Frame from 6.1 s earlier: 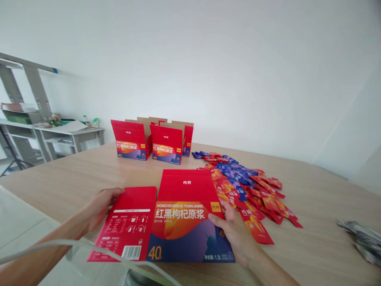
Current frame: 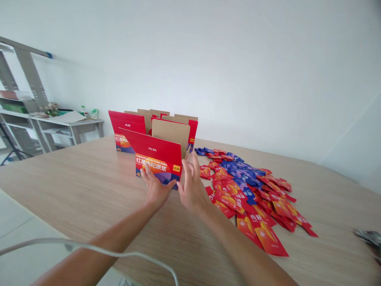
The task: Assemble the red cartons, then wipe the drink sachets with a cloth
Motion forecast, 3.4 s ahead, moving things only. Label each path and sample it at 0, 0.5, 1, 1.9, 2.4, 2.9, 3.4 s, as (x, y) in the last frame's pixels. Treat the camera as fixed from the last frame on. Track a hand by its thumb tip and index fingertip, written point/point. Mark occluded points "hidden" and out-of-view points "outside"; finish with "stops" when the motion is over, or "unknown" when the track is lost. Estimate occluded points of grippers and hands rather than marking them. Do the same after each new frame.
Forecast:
red printed carton: (160, 159) (166, 149) (168, 147) (169, 141) stops
left hand: (174, 180)/(145, 164) (177, 169)/(154, 155) (179, 165)/(159, 151) (178, 159)/(161, 146) (177, 160)/(161, 150) (178, 184)/(172, 173) (187, 195)/(187, 185)
right hand: (182, 180)/(179, 160) (198, 242)/(186, 220) (192, 246)/(181, 225) (193, 248)/(181, 227) (183, 246)/(180, 224) (331, 229)/(341, 214) (368, 247)/(378, 251)

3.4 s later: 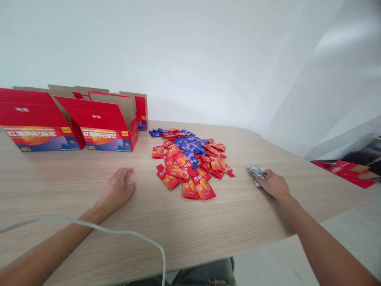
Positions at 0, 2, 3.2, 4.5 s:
grey striped cloth: (257, 174) (150, 154) (160, 172) (171, 165)
red drink sachet: (171, 181) (152, 173) (75, 166) (70, 167)
red drink sachet: (162, 173) (162, 173) (162, 173) (157, 185)
left hand: (135, 182)/(135, 172) (150, 159)/(159, 156) (84, 161)/(69, 161) (161, 184)/(155, 174)
right hand: (256, 174)/(260, 175) (155, 165)/(152, 153) (169, 160)/(166, 164) (180, 156)/(178, 158)

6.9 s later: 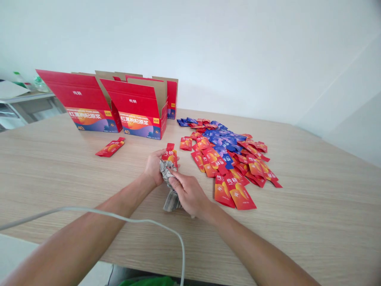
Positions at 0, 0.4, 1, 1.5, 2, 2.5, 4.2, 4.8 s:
grey striped cloth: (170, 184) (176, 191) (223, 154) (239, 150) (181, 159) (179, 168) hidden (231, 152)
red drink sachet: (170, 156) (132, 146) (117, 152) stops
red drink sachet: hidden hidden hidden (214, 150) (182, 169) hidden hidden (132, 150)
red drink sachet: (199, 161) (199, 161) (199, 161) (199, 161) (199, 161) (199, 161) (199, 161) (196, 170)
left hand: (168, 151)/(175, 151) (135, 145)/(133, 143) (193, 157)/(200, 154) (213, 158)/(215, 153) (178, 154)/(189, 152) unknown
right hand: (170, 177)/(162, 173) (180, 175)/(171, 179) (236, 143)/(224, 148) (256, 142)/(243, 145) (183, 165)/(177, 159) (175, 174)/(178, 157) unknown

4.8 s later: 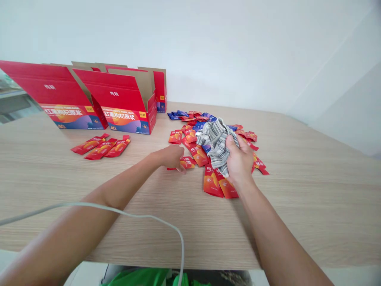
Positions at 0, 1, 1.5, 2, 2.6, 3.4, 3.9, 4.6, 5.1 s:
grey striped cloth: (217, 143) (178, 145) (168, 151) (171, 149) (201, 149) (170, 170) (216, 141) (234, 139) (181, 144)
red drink sachet: (185, 164) (182, 156) (181, 152) (174, 149) (165, 145) (145, 136) (104, 144) (102, 147) (102, 147)
red drink sachet: (211, 182) (211, 182) (211, 182) (211, 182) (211, 182) (211, 182) (211, 182) (210, 162) (188, 151)
left hand: (192, 165)/(182, 155) (178, 150)/(189, 147) (162, 145)/(178, 141) unknown
right hand: (226, 134)/(222, 133) (179, 152)/(177, 142) (171, 159)/(166, 147) (173, 156)/(167, 149) (211, 141)/(205, 140) (175, 156)/(168, 160) (232, 131)/(225, 133) (253, 132)/(244, 130) (180, 154)/(176, 143)

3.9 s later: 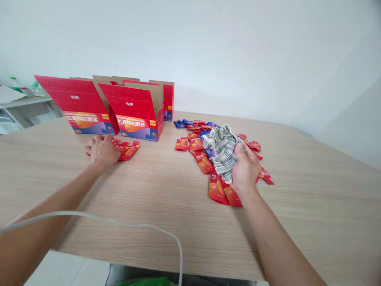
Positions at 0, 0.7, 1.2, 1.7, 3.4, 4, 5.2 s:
grey striped cloth: (223, 149) (240, 148) (190, 150) (202, 162) (265, 145) (261, 146) (221, 155)
red drink sachet: (217, 189) (217, 169) (196, 158) (176, 148) (118, 150) stops
red drink sachet: (233, 195) (233, 195) (233, 195) (233, 195) (233, 195) (254, 183) (189, 156)
left hand: (125, 149)/(121, 142) (220, 179)/(212, 172) (184, 153)/(198, 152) (174, 144)/(175, 142) (190, 167)/(191, 162) (248, 191)/(244, 180) (185, 148)/(187, 143)
right hand: (238, 140)/(231, 142) (258, 142)/(249, 140) (188, 160)/(184, 150) (212, 149)/(204, 151) (286, 139)/(275, 139) (284, 140)/(271, 141) (234, 147)/(223, 145)

